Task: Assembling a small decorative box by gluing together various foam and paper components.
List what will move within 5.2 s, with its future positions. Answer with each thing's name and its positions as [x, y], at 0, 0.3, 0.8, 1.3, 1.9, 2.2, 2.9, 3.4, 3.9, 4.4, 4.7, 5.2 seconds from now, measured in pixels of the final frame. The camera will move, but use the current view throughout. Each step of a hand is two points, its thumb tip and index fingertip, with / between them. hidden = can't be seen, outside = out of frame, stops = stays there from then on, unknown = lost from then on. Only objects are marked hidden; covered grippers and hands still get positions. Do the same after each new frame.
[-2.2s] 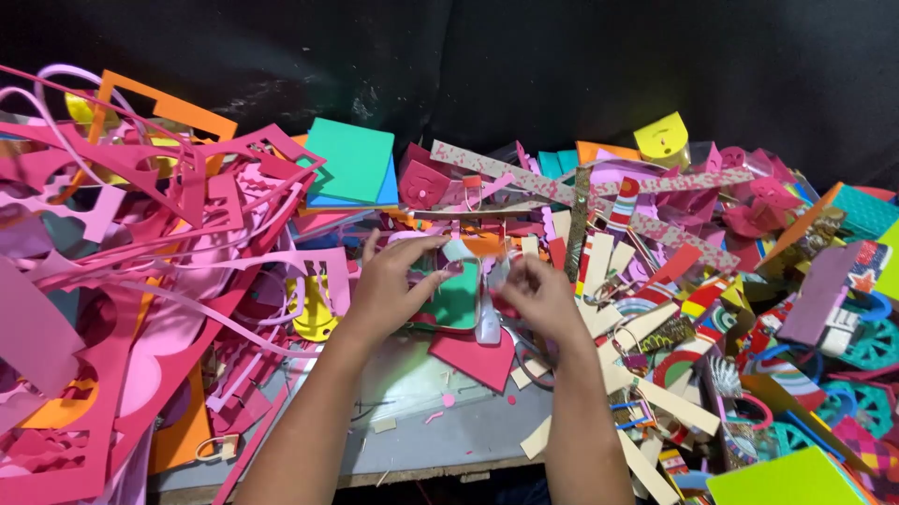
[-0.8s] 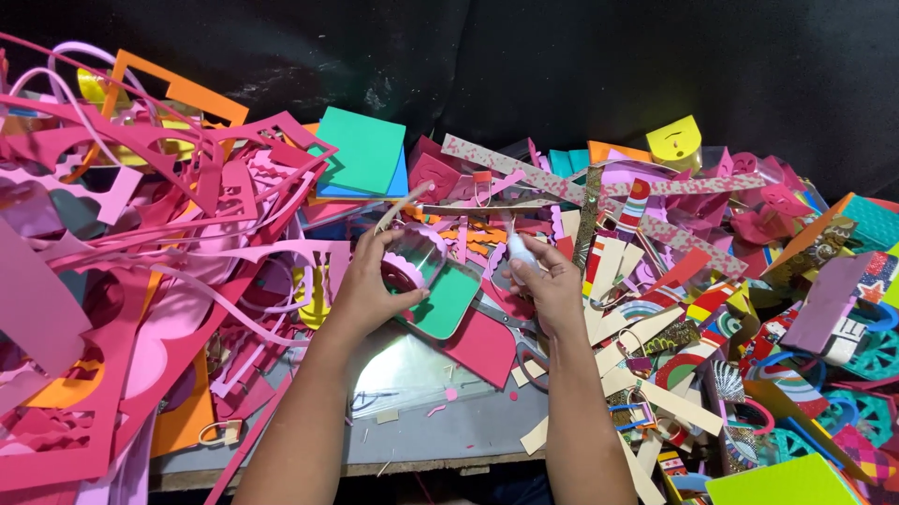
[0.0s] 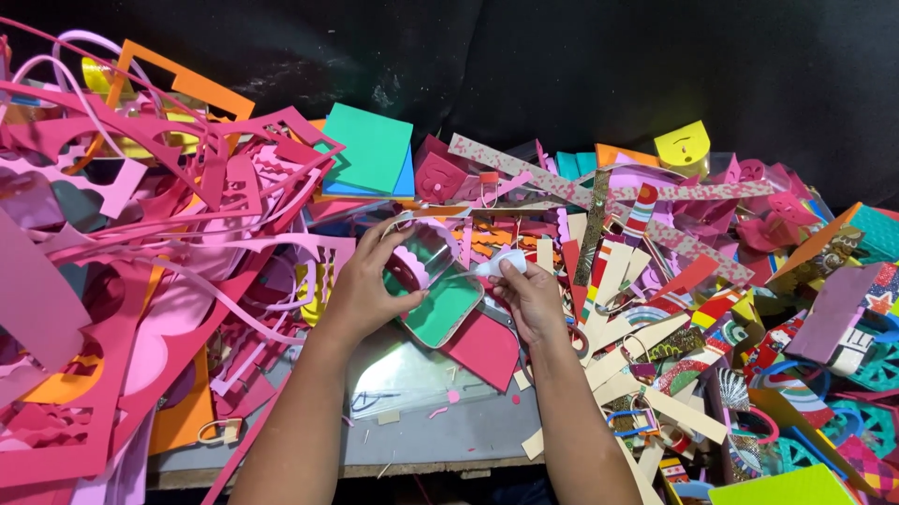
green foam box with pink scalloped clear holder: [437, 286] [436, 288] [436, 289] [436, 289] [436, 291] [436, 291] [435, 291] [434, 292] [430, 291] [420, 288] stops

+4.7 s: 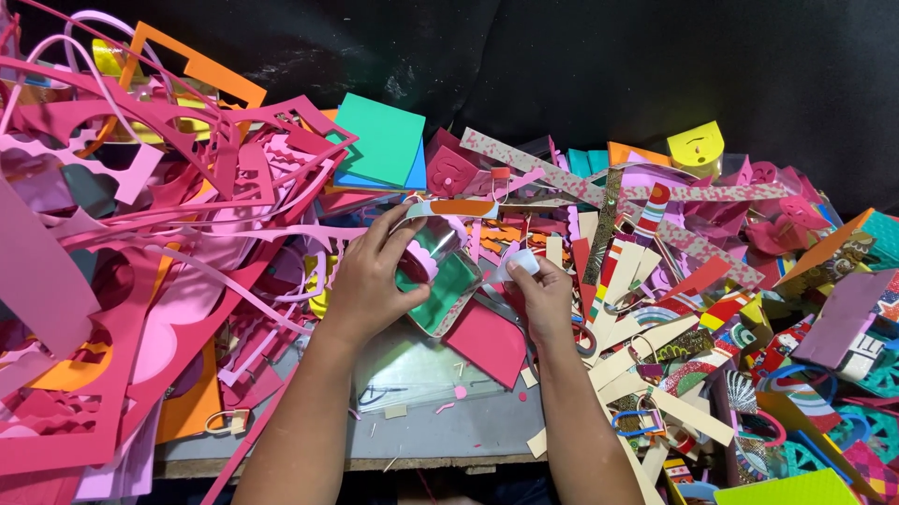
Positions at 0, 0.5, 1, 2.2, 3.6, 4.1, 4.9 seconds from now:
orange and white paper strip: [454, 208] [453, 208] [454, 207] [428, 197] [522, 283] [505, 290] [501, 291]
left hand: [422, 285]/[427, 221] [422, 287]/[425, 220] [420, 287]/[425, 220] [427, 294]/[412, 218] [423, 286]/[412, 233] [420, 285]/[414, 234] [431, 294]/[419, 230]
right hand: [509, 263]/[511, 259] [507, 265]/[511, 258] [514, 263]/[518, 256] [519, 280]/[543, 244] [495, 276]/[491, 268] [479, 281]/[471, 274] [470, 283]/[464, 274]

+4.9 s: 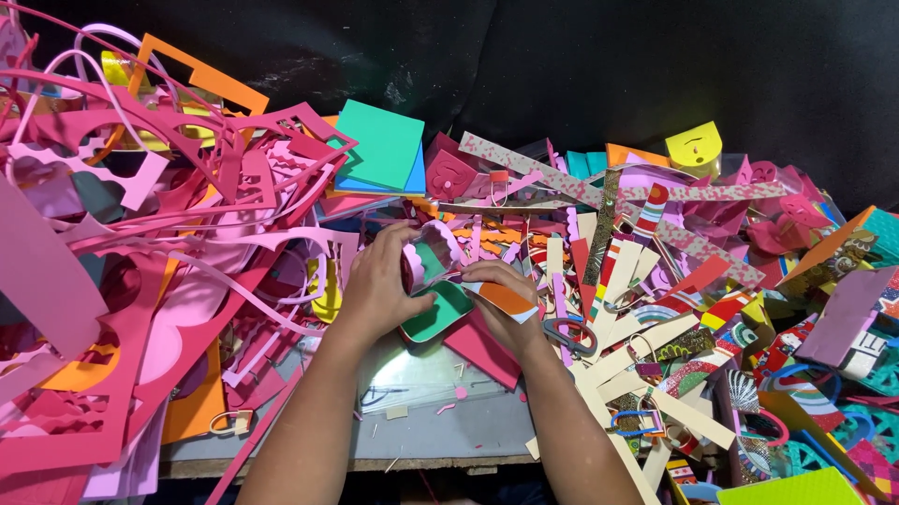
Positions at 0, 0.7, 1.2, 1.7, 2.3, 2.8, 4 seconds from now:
orange and white paper strip: [499, 295] [483, 281] [469, 281] [458, 279] [469, 274] stops
left hand: [430, 299]/[417, 235] [431, 285]/[423, 239] [429, 282]/[426, 240] [428, 278]/[392, 230] [422, 273]/[413, 237] [422, 275]/[410, 233] [420, 267]/[389, 226]
right hand: [468, 287]/[461, 278] [478, 297]/[479, 247] [487, 302]/[469, 291] [474, 311]/[470, 271] [460, 297]/[473, 279] stops

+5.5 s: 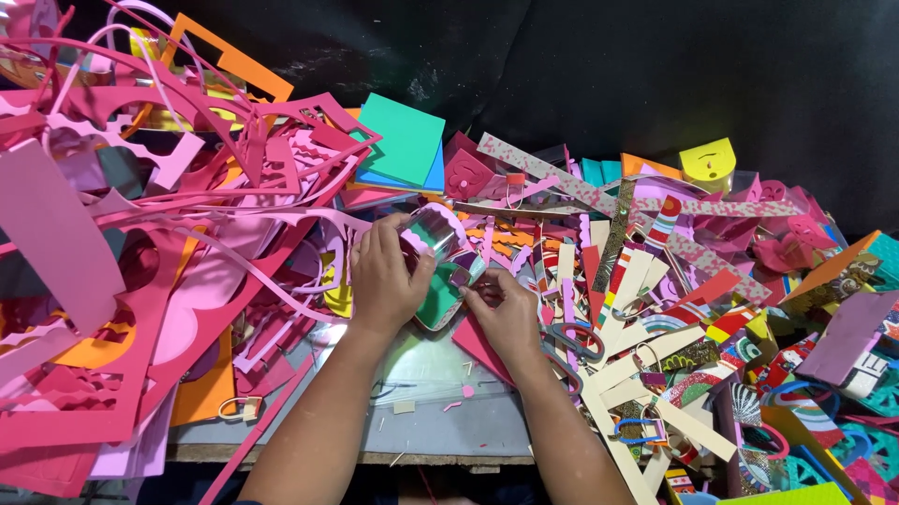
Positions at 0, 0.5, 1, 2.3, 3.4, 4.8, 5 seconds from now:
green foam box with pink scalloped clear holder: [440, 269] [439, 273] [440, 273] [451, 282] [442, 275] [449, 299] [450, 299]
small white glue bottle: hidden hidden [529, 290] [532, 268] [534, 280] hidden hidden
orange and white paper strip: [476, 267] [474, 267] [476, 264] [479, 259] [479, 261] [495, 275] [497, 275]
left hand: [430, 253]/[407, 217] [435, 264]/[413, 220] [462, 271]/[465, 248] [454, 288]/[488, 262] [423, 298]/[419, 211] [432, 309]/[438, 240] [432, 307]/[439, 238]
right hand: [464, 292]/[478, 276] [471, 292]/[484, 271] [569, 305]/[546, 283] [523, 272]/[520, 267] [534, 283]/[579, 235] [509, 301]/[507, 274] [507, 301]/[507, 274]

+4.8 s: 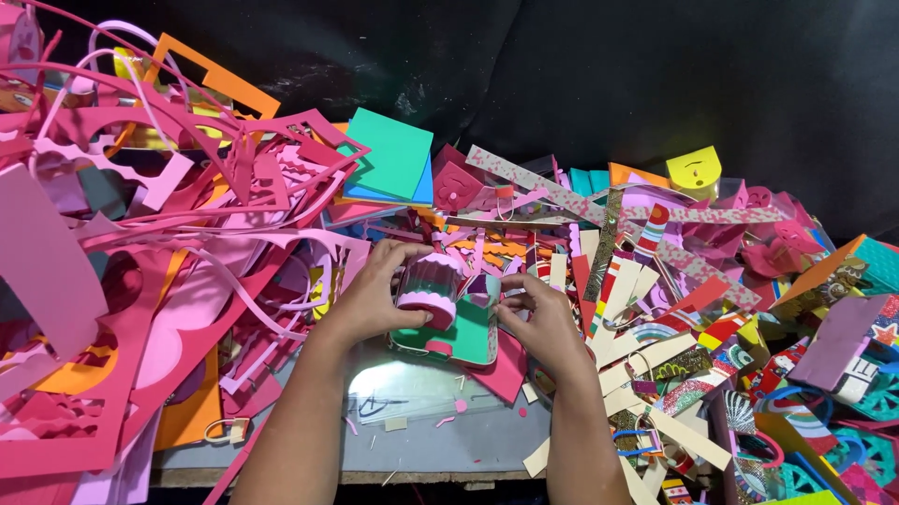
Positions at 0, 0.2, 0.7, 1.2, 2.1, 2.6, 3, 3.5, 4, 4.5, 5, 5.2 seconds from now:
green foam box with pink scalloped clear holder: [441, 311] [443, 311] [443, 310] [443, 311] [446, 311] [448, 311] [458, 321] [457, 322] [449, 288] [422, 232] [407, 251] [397, 252]
orange and white paper strip: [487, 286] [489, 286] [490, 286] [489, 287] [489, 288] [490, 287] [489, 280] [487, 271] [486, 261] [423, 172] [429, 197] [426, 197]
left hand: [424, 321]/[429, 252] [424, 320]/[430, 250] [423, 321]/[430, 252] [424, 320]/[429, 251] [424, 321]/[432, 255] [426, 323]/[433, 254] [433, 331]/[446, 261] [436, 335]/[444, 262] [427, 306]/[412, 227] [391, 254]/[340, 194] stops
right hand: [501, 312]/[500, 284] [500, 312]/[499, 285] [500, 312]/[501, 284] [500, 312]/[500, 285] [501, 313]/[498, 286] [500, 312]/[499, 285] [478, 306]/[472, 294] [474, 309]/[471, 299] [499, 289]/[511, 259] [570, 274]/[573, 262] [454, 316]/[450, 308] [426, 304]/[436, 303]

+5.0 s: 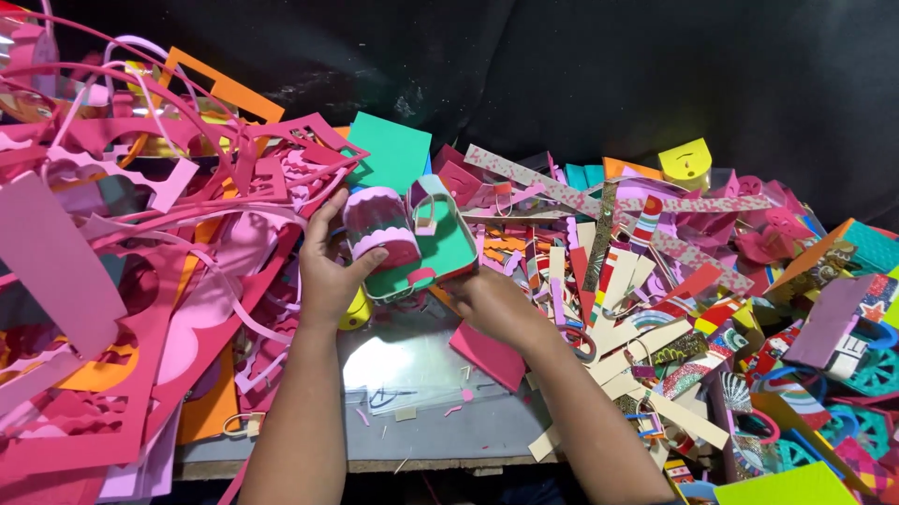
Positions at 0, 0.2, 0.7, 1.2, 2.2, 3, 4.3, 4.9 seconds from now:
green foam box with pink scalloped clear holder: [409, 241] [398, 241] [415, 260] [440, 296] stops
small white glue bottle: [518, 291] [518, 291] [518, 291] [521, 287] [526, 277] [494, 268] [481, 273] [501, 263]
orange and white paper strip: [427, 192] [425, 192] [447, 212] [456, 228] [472, 259] [472, 259] hidden hidden
narrow dark pink foam strip: hidden hidden [569, 149] [419, 222] [356, 227] [380, 217] [400, 207] [405, 204]
left hand: [393, 253]/[344, 192] [393, 250]/[344, 190] [392, 249]/[370, 200] [433, 273]/[436, 248] [387, 236]/[393, 215] [394, 240]/[405, 226] [414, 248]/[418, 227] [414, 249]/[419, 229]
right hand: [455, 308]/[450, 301] [428, 297]/[438, 296] [547, 234]/[554, 207] [438, 285]/[438, 269] [527, 286]/[518, 267] [495, 267]/[494, 253] [480, 275]/[480, 260] [500, 258]/[495, 251]

